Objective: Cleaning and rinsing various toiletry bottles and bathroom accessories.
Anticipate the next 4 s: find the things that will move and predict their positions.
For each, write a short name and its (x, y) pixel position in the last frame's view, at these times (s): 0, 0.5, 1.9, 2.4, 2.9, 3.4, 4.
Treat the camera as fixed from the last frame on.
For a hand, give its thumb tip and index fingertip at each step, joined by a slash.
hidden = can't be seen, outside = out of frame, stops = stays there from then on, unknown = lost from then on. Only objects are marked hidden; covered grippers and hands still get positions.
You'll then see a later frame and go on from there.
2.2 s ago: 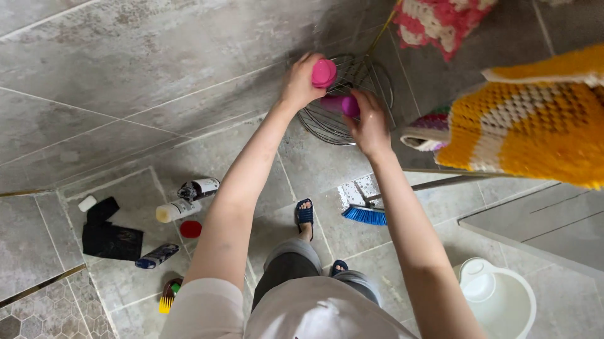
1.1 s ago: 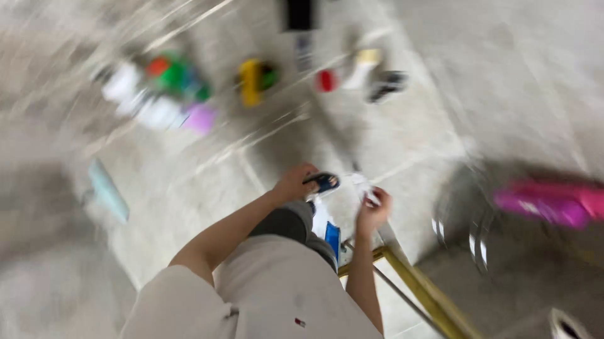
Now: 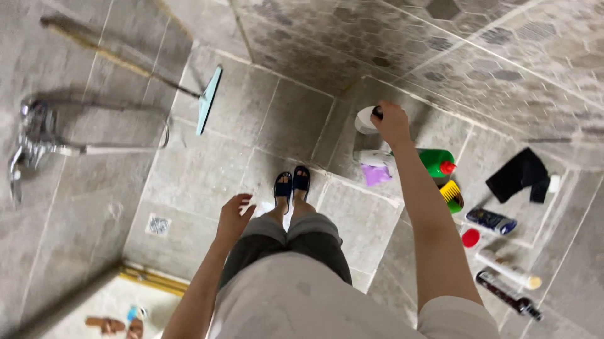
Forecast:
white pump bottle: (369, 119) (226, 147) (170, 156) (175, 172) (185, 167) (162, 167) (159, 177)
left hand: (254, 205)/(251, 194) (216, 172)/(192, 149) (142, 169)/(131, 165) (134, 179)/(128, 170) (137, 149)/(144, 146) (110, 155)/(113, 148) (123, 175)/(118, 173)
right hand: (372, 118)/(378, 107) (219, 154)/(213, 143) (118, 148)/(123, 144) (171, 138)/(175, 147) (185, 159)/(185, 153) (171, 149)/(177, 149) (142, 151)/(144, 153)

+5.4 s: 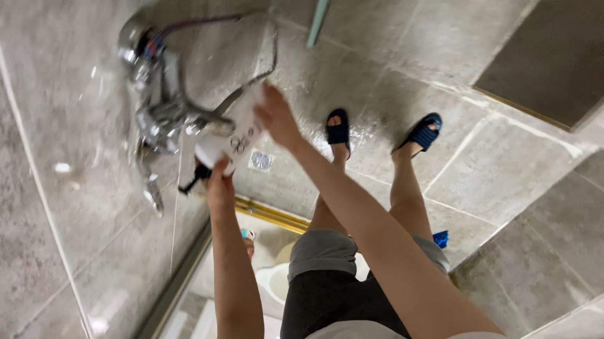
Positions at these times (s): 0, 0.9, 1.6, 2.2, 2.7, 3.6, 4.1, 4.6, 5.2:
white pump bottle: (234, 134) (521, 308) outside outside outside outside outside hidden hidden
dark brown pump bottle: hidden outside outside outside outside outside outside outside (378, 176)
left hand: (227, 162)/(204, 146) (496, 299)/(547, 270) outside outside outside outside (544, 301)/(534, 281) (554, 267)/(532, 246) (357, 209)/(357, 196)
right hand: (255, 110)/(266, 82) outside outside outside outside outside outside outside (390, 230)/(376, 213)

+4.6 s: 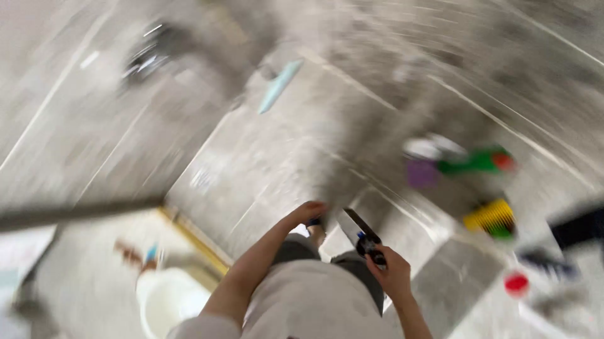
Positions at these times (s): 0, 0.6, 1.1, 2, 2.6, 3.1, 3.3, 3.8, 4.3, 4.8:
dark brown pump bottle: (361, 235) (236, 130) (213, 118) (216, 83) (208, 115) (220, 106) (218, 111) (219, 93) (209, 94) (228, 173)
left hand: (326, 211)/(325, 209) (221, 146)/(227, 147) (205, 137)/(208, 139) (199, 95)/(214, 99) (192, 137)/(199, 134) (202, 126)/(205, 125) (209, 132)/(213, 130) (215, 114)/(218, 112) (204, 99)/(202, 100) (232, 198)/(237, 185)
right hand: (368, 258)/(377, 249) (211, 107)/(209, 100) (194, 95)/(192, 95) (200, 83)/(189, 69) (192, 100)/(195, 100) (210, 91)/(218, 94) (198, 104)/(201, 100) (200, 93)/(196, 82) (202, 95)/(201, 80) (221, 175)/(201, 179)

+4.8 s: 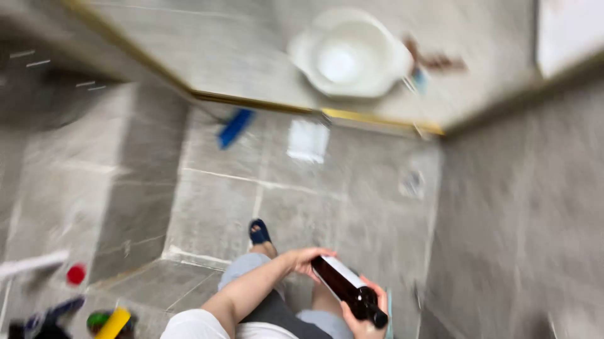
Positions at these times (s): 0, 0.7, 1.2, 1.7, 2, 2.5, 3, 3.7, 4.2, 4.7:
dark brown pump bottle: (346, 285) (100, 216) outside outside outside outside outside outside outside hidden
left hand: (335, 249)/(339, 261) (118, 221)/(143, 222) (128, 263)/(140, 271) (135, 247)/(149, 254) (131, 253)/(145, 259) (123, 244)/(135, 252) (118, 241)/(128, 249) (113, 240)/(124, 247) (111, 239)/(123, 247) (138, 270)/(145, 272)
right hand: (342, 302)/(365, 282) (57, 229)/(58, 194) outside outside outside outside outside outside outside (0, 108)/(8, 111)

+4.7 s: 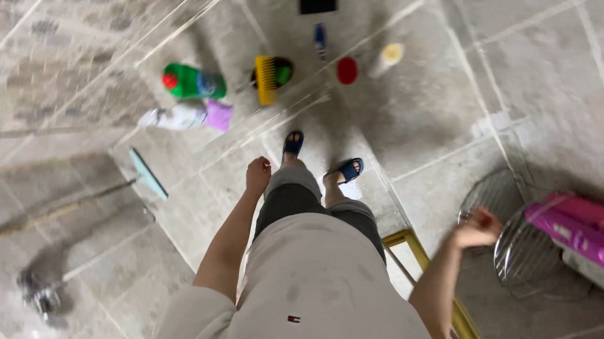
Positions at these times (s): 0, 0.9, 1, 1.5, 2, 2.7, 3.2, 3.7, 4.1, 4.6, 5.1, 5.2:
white shampoo bottle with yellow cap: (386, 59) (359, 85) (321, 119) (151, 230) (96, 260) (101, 261) (105, 270) (110, 259) (113, 246) stops
left hand: (271, 167)/(268, 165) (225, 168)/(222, 162) (218, 179)/(216, 173) (164, 239)/(140, 224) (111, 256)/(99, 254) (114, 257)/(109, 256) (100, 285)/(99, 287) (107, 280)/(108, 277) (105, 258)/(102, 252) (98, 261)/(105, 257) (97, 274)/(100, 270) (103, 276)/(105, 272)
right hand: (496, 222)/(487, 223) (362, 93)/(382, 84) (322, 121)/(337, 110) (147, 242)/(136, 224) (92, 266)/(79, 259) (89, 259)/(95, 255) (100, 247)/(112, 243) (98, 241)/(107, 239) (120, 231)/(126, 228) (119, 234)/(119, 232) (108, 257)/(103, 249) (102, 268)/(94, 260)

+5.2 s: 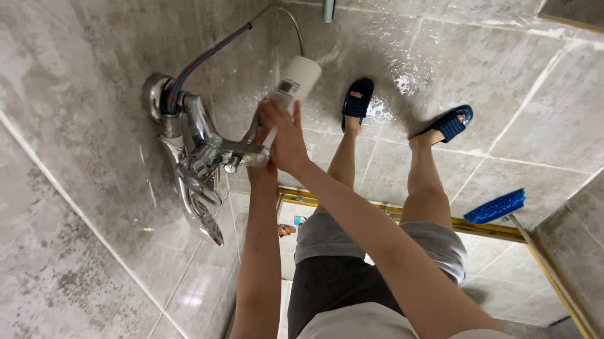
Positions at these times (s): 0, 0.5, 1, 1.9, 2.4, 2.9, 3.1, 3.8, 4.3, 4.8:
white shampoo bottle with yellow cap: (288, 94) (300, 116) (323, 147) outside outside outside outside (498, 246) (427, 230) (413, 229)
dark blue bottle: outside outside outside outside outside outside outside (295, 103) (278, 122) (278, 121)
left hand: (254, 139)/(248, 128) (243, 141)/(230, 133) (312, 157)/(298, 146) outside outside outside outside (298, 106)/(271, 96) (274, 128)/(263, 123) (255, 134)/(252, 129)
right hand: (275, 133)/(263, 106) (319, 69)/(327, 68) (339, 155)/(335, 124) outside unknown

